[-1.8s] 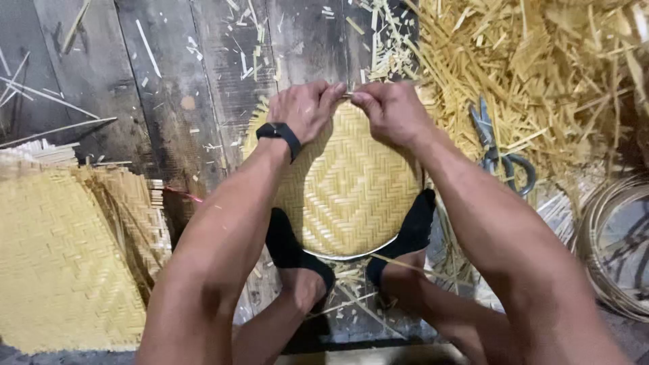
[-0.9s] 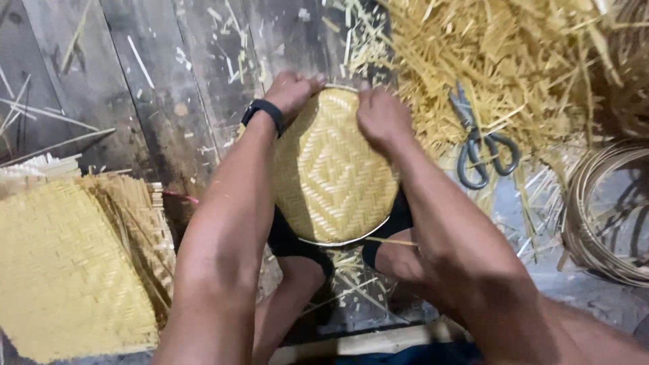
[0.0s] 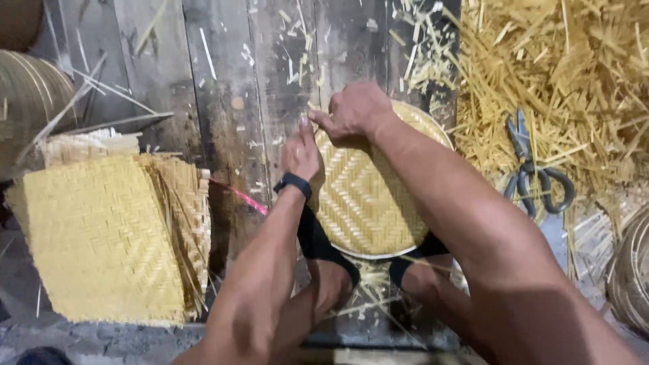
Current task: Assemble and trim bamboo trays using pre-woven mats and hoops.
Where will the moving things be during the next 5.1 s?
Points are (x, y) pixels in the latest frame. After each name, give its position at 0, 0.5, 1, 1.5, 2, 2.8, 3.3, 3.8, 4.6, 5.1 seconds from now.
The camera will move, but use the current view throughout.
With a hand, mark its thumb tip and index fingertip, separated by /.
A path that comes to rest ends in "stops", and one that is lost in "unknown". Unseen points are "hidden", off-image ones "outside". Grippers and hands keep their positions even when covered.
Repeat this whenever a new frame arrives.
woven bamboo mat: (373, 185) (357, 180) (373, 164) (397, 193) (411, 178) (397, 162) (396, 168) (399, 176) stops
thin bamboo hoop: (377, 180) (357, 182) (373, 166) (394, 206) (411, 178) (396, 165) (395, 170) (399, 176) stops
round wooden mold: hidden hidden hidden (389, 143) (401, 169) (390, 157) (387, 163) (393, 169) stops
large gray scissors: (530, 167) (530, 167) (530, 167) (530, 167) (530, 167) (481, 167) (498, 156) (502, 159) (500, 148) (503, 152)
left hand: (305, 114)/(311, 134) (238, 134)/(254, 146) (283, 132)/(284, 142) (225, 141)/(265, 118) (410, 153)/(362, 127) (422, 188)/(424, 149) (406, 198)/(428, 152) (420, 217)/(422, 155) (412, 225)/(413, 168) (393, 212)/(415, 184)
right hand: (310, 114)/(351, 128) (521, 145)/(531, 119) (461, 204)/(464, 197) (542, 138)/(510, 154) (530, 178)/(559, 162) (473, 182)/(501, 176) (489, 170)/(507, 152) (487, 171)/(520, 158) (520, 160)/(519, 148) (499, 167)/(525, 152)

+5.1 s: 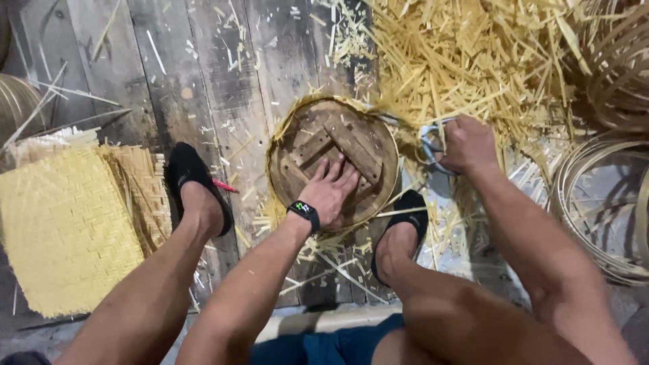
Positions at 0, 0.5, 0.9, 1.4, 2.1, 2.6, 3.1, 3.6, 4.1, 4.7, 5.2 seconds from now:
woven bamboo mat: (333, 163) (331, 165) (330, 165) (331, 169) (328, 168) (330, 165) (332, 171) (332, 174) stops
large gray scissors: (424, 134) (412, 131) (417, 130) (397, 127) (417, 136) (408, 136) (408, 138) (393, 129) (381, 124) (476, 91) (497, 160)
left hand: (341, 201)/(357, 172) (384, 179)/(333, 136) (363, 196)/(347, 140) (350, 212)/(358, 156) (370, 183)/(328, 151) (363, 205)/(339, 158) (346, 212)/(345, 164) (330, 207)/(347, 178) (320, 210)/(343, 189) (318, 232)/(346, 197) (330, 227)/(346, 197)
right hand: (431, 151)/(450, 135) (418, 144)/(442, 136) (422, 145)/(441, 135) (399, 143)/(426, 123) (425, 148)/(444, 136) (425, 147)/(432, 130) (418, 159)/(431, 138) (413, 132)/(411, 134) (401, 135)/(411, 115) (460, 111)/(465, 97) (477, 162)/(485, 172)

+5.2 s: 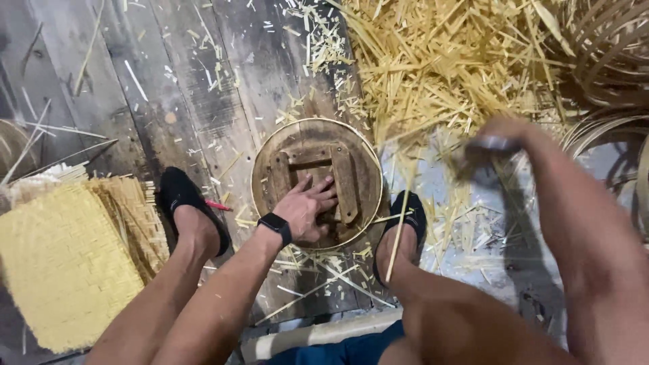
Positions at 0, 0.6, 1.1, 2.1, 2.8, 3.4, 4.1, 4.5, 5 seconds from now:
woven bamboo mat: (316, 184) (323, 183) (322, 183) (320, 182) (325, 159) (339, 131) (269, 114) (189, 2) hidden
thin bamboo hoop: (316, 184) (323, 183) (322, 183) (320, 182) (325, 159) (346, 138) (269, 114) (189, 2) hidden
round wooden mold: (316, 184) (323, 184) (324, 184) (320, 182) (325, 159) (366, 155) (402, 178) (407, 186) (343, 165)
large gray scissors: (489, 146) (439, 137) stops
left hand: (321, 231)/(336, 199) (338, 117)/(334, 115) (350, 123)/(340, 118) (265, 206)/(268, 207) (308, 218)/(302, 223) (308, 202)/(282, 166) (262, 179)/(268, 175) (218, 69)/(211, 67) (159, 243)/(103, 248)
right hand: (468, 149)/(478, 158) (414, 167)/(421, 156) (375, 171)/(383, 172) (379, 198)/(383, 188) (385, 186)/(391, 185) (369, 135)/(349, 123) (393, 153)/(372, 147) (406, 153)/(384, 145) (420, 143)/(394, 144)

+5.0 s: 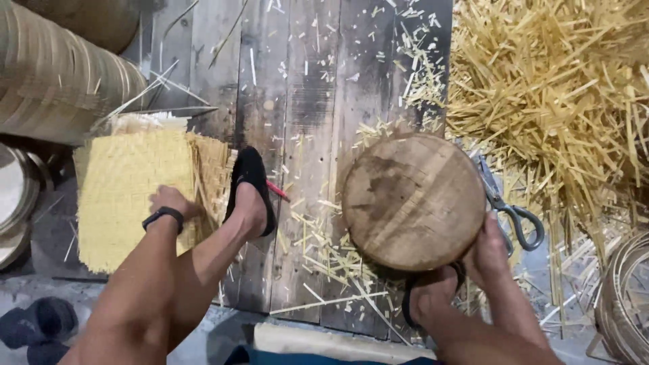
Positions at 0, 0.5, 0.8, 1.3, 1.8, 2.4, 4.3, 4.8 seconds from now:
round wooden mold: (414, 202) (370, 170) (370, 170) hidden hidden hidden hidden hidden
woven bamboo mat: (137, 198) (69, 129) (239, 99) (371, 175) (361, 162) (365, 165) (377, 152) (377, 152)
left hand: (205, 208)/(154, 194) (90, 167)/(87, 165) (258, 170)/(265, 166) (306, 171)/(283, 158) (309, 177)/(305, 177) (306, 169)/(293, 160) (301, 130)/(272, 102) (310, 106)/(335, 96)
right hand: (490, 209)/(459, 200) (416, 226)/(410, 231) (452, 201)/(432, 198) (431, 197)/(445, 187) (362, 210)/(364, 175) (362, 208)/(365, 174) unknown

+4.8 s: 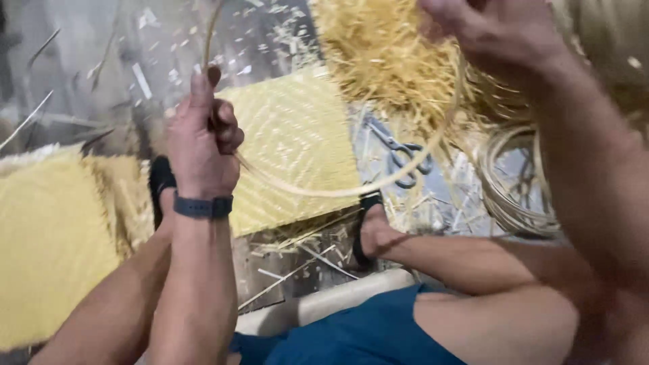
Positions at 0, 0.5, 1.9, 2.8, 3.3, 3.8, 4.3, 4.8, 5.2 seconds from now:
woven bamboo mat: (279, 152) (279, 152) (279, 152) (285, 140) (282, 147) (285, 159) (285, 174) (289, 177) (285, 157)
thin bamboo hoop: (333, 76) (286, 133) (290, 151) (297, 156) (287, 158) (288, 164) (291, 176) (292, 175) (285, 159)
left hand: (206, 84)/(225, 77) (217, 144)/(209, 138) (229, 163)/(222, 158) (276, 92)/(277, 92) (272, 89)/(267, 105) (275, 96)/(264, 108) (234, 99)/(231, 98) (222, 134)/(230, 148) (217, 137)/(211, 142)

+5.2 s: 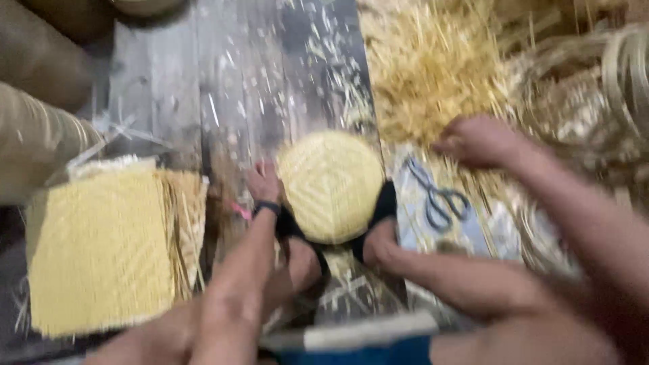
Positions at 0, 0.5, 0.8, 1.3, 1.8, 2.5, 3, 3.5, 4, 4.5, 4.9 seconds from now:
large gray scissors: (434, 194) (434, 194) (434, 194) (434, 194) (424, 209) (402, 174) (388, 167) (399, 181) (387, 170) (396, 174) (395, 174)
left hand: (270, 162)/(264, 166) (258, 177)/(260, 186) (247, 180)/(263, 183) (279, 170)/(268, 170) (366, 177)/(337, 149) (364, 198)/(347, 163) (364, 206)/(361, 167) (352, 217)/(361, 180) (363, 199)/(334, 173) (352, 221)/(342, 180) (340, 224)/(344, 190)
right hand: (430, 148)/(438, 144) (387, 174)/(389, 178) (391, 156)/(376, 162) (404, 178)/(408, 177) (427, 228)/(433, 221) (402, 183)/(416, 176) (396, 181)/(411, 169) (405, 186)/(407, 180) (396, 181)/(405, 171) (403, 183)/(412, 176) (404, 184)/(410, 178)

